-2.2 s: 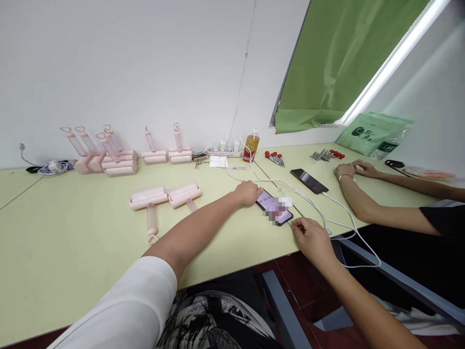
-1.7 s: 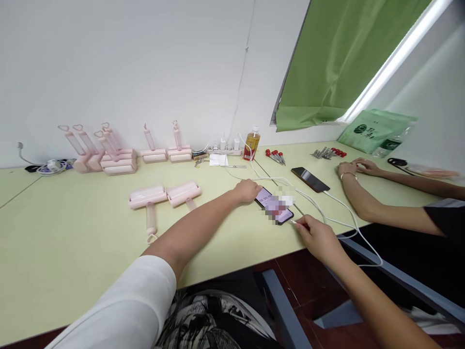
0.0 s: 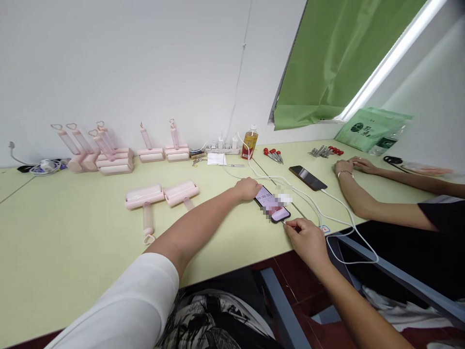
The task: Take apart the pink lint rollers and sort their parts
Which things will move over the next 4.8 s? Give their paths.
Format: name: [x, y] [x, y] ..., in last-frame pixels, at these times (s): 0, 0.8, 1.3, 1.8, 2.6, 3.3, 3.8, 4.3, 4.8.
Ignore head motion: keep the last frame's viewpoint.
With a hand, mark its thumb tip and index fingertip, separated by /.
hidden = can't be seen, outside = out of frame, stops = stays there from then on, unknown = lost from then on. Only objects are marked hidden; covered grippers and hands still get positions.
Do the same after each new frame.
pink lint roller frame: [182, 197] [182, 197] [182, 197] [182, 197] [198, 195] [195, 198] [195, 198] [195, 198] [198, 195]
translucent pink roller cover: [180, 190] [180, 190] [180, 190] [180, 190] [194, 191] stops
translucent pink handle sleeve: [188, 204] [188, 204] [188, 204] [188, 204] [210, 210] [204, 214] [204, 214] [204, 214] [207, 207]
pink heart-shaped handle insert: hidden hidden [204, 228] [204, 228] [225, 224] [214, 231] [214, 231] [214, 231] [220, 222]
left hand: [262, 185]/[256, 192] [264, 184]/[258, 190] [248, 184]/[248, 175] [154, 196]/[150, 183] [194, 203]/[193, 190] unknown
right hand: [287, 224]/[286, 229] [286, 222]/[286, 225] [290, 214]/[293, 213] [215, 186]/[211, 177] [200, 189]/[196, 179] unknown

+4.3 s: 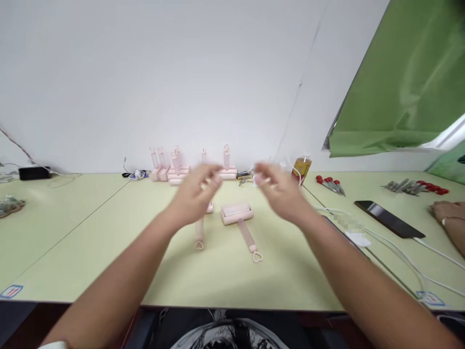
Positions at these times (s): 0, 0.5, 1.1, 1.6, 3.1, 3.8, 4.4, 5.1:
pink lint roller frame: [238, 217] [243, 214] [232, 211] [242, 217] [230, 233] [230, 238] stops
white adhesive roll: hidden hidden hidden hidden [229, 222] [229, 210] stops
translucent pink roller cover: [236, 209] [236, 208] [227, 203] [235, 208] [219, 202] stops
translucent pink handle sleeve: [246, 235] [251, 229] [256, 222] hidden hidden hidden hidden hidden
pink heart-shaped handle insert: [256, 256] [264, 248] [273, 239] [266, 237] hidden hidden hidden hidden
left hand: [224, 192]/[226, 183] [240, 222]/[234, 205] [231, 212]/[224, 198] [241, 217]/[236, 204] [233, 232]/[235, 224] [234, 211]/[232, 209] [229, 210]/[220, 201] [227, 209]/[214, 203]
right hand: [245, 198]/[246, 184] [243, 220]/[246, 194] [249, 210]/[249, 198] [241, 207]/[243, 197] [239, 229]/[245, 220] [246, 222]/[248, 216] [247, 209]/[251, 196] [246, 216]/[240, 205]

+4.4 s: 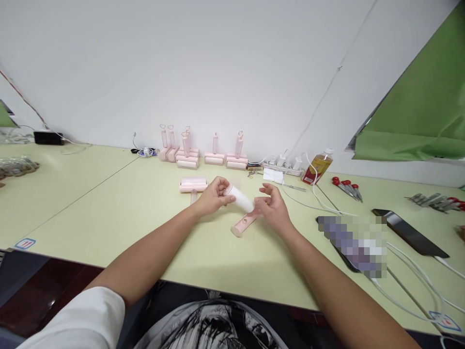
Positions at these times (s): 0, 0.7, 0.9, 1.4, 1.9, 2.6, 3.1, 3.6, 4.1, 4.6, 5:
pink lint roller frame: [244, 224] [244, 224] [244, 224] [244, 224] [244, 224] [244, 224] [244, 224] [244, 215] [249, 214] stops
translucent pink handle sleeve: [193, 198] [193, 198] [193, 198] [193, 198] [193, 198] [193, 198] [195, 202] [196, 205] [202, 207] [206, 209] [206, 209]
pink heart-shaped handle insert: hidden hidden hidden hidden hidden hidden hidden [197, 220] [209, 223] stops
left hand: [237, 198]/[228, 187] [234, 197]/[221, 189] [234, 193]/[220, 187] [235, 197]/[223, 189] [234, 197]/[226, 189] [233, 200]/[236, 191] [221, 188]/[224, 184] [205, 185]/[197, 180] [210, 180]/[205, 174] [249, 211]/[244, 204] [251, 209]/[238, 212]
right hand: [255, 200]/[260, 187] [252, 206]/[247, 195] [252, 206]/[247, 195] [251, 206]/[247, 198] [260, 206]/[253, 190] [252, 202]/[253, 185] [257, 201]/[257, 191] [249, 209]/[249, 212] unknown

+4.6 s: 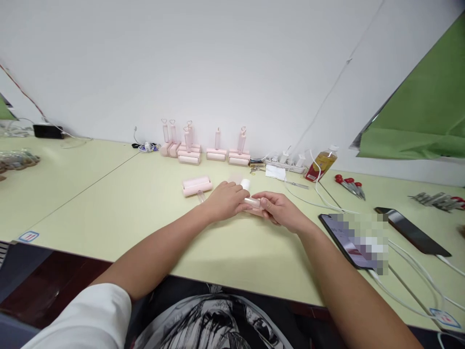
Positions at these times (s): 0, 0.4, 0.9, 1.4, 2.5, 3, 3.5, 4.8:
pink lint roller frame: [253, 211] [253, 211] [253, 211] [253, 211] [253, 211] [245, 204] [257, 199] [266, 198]
pink lint roller frame: [198, 189] [198, 189] [198, 189] [198, 189] [198, 189] [204, 188] [218, 185] [221, 199]
translucent pink roller cover: [196, 183] [196, 183] hidden hidden hidden [205, 182] [220, 179] [210, 180]
translucent pink handle sleeve: [251, 203] [254, 204] [267, 190] [267, 195] [266, 190] [267, 185] stops
translucent pink handle sleeve: [201, 198] [201, 198] [201, 198] [201, 198] [201, 198] [205, 206] [216, 199] [231, 211]
pink heart-shaped handle insert: hidden hidden [225, 190] [226, 191] [250, 166] hidden hidden hidden
pink heart-shaped handle insert: [211, 219] [211, 220] [211, 220] [211, 220] [211, 220] [204, 225] [214, 217] [247, 234]
round pink end cap: [256, 204] [256, 204] [256, 204] [256, 204] [256, 204] [251, 204] [245, 204] hidden
left hand: [251, 207]/[246, 201] [254, 205]/[240, 208] [218, 200]/[213, 195] [219, 201]/[218, 198] [245, 173]/[242, 172] [209, 190]/[206, 179] [223, 188]/[223, 180] [213, 184]/[216, 180]
right hand: [258, 197]/[251, 199] [259, 201]/[252, 200] [266, 192]/[259, 187] [267, 199]/[259, 192] [278, 199]/[271, 189] [246, 212]/[244, 217] [252, 202]/[248, 203] [226, 215]/[224, 207]

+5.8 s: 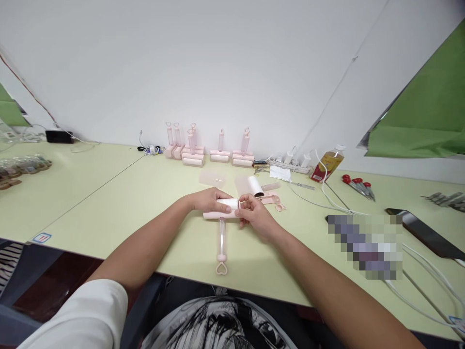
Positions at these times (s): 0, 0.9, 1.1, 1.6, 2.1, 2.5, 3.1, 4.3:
pink lint roller frame: [221, 215] [228, 214] [229, 216] [223, 219] [223, 219] [223, 219] [223, 219] [227, 198]
white adhesive roll: [226, 205] [229, 203] [231, 198] [227, 195] [228, 193] [223, 198] [226, 204] [226, 204]
translucent pink handle sleeve: [222, 238] [224, 238] [223, 239] [218, 241] [218, 241] [218, 241] [218, 241] [239, 207]
round pink end cap: hidden hidden hidden hidden [212, 186] [208, 191] [202, 199] [202, 199]
left hand: [232, 213]/[235, 210] [234, 207]/[235, 204] [234, 202]/[235, 199] [223, 201]/[226, 183] [224, 193]/[214, 182] [221, 193]/[208, 186] [213, 190]/[205, 193] [228, 200]/[230, 198]
right hand: [235, 212]/[240, 204] [235, 207]/[244, 202] [235, 205]/[244, 203] [237, 202]/[239, 187] [237, 200]/[236, 193] [239, 203]/[238, 188] [242, 206]/[237, 198] [237, 212]/[235, 209]

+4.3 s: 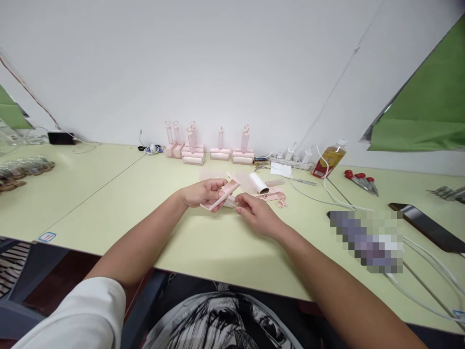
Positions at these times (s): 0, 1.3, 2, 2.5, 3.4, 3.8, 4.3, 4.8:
pink lint roller frame: [273, 196] [273, 196] [273, 196] [273, 196] [273, 196] [266, 197] [256, 197] hidden
pink lint roller frame: [225, 195] [228, 168] [230, 181] [231, 192] [234, 189] stops
translucent pink handle sleeve: [237, 204] [276, 173] [247, 200] [221, 197] [197, 195] [196, 193] stops
pink heart-shaped handle insert: hidden hidden [250, 201] [248, 195] [239, 209] [238, 211] hidden hidden
left hand: [227, 197]/[230, 195] [220, 172]/[215, 173] [241, 204]/[239, 197] [234, 192]/[229, 191] [201, 182]/[200, 177] [220, 185]/[217, 180] [243, 215]/[240, 191] [236, 205]/[233, 187]
right hand: [237, 209]/[235, 206] [272, 181]/[271, 176] [245, 195]/[246, 204] [249, 195]/[257, 207] [252, 199]/[247, 195] [276, 188]/[278, 184] [259, 190]/[266, 182] [251, 192]/[262, 177]

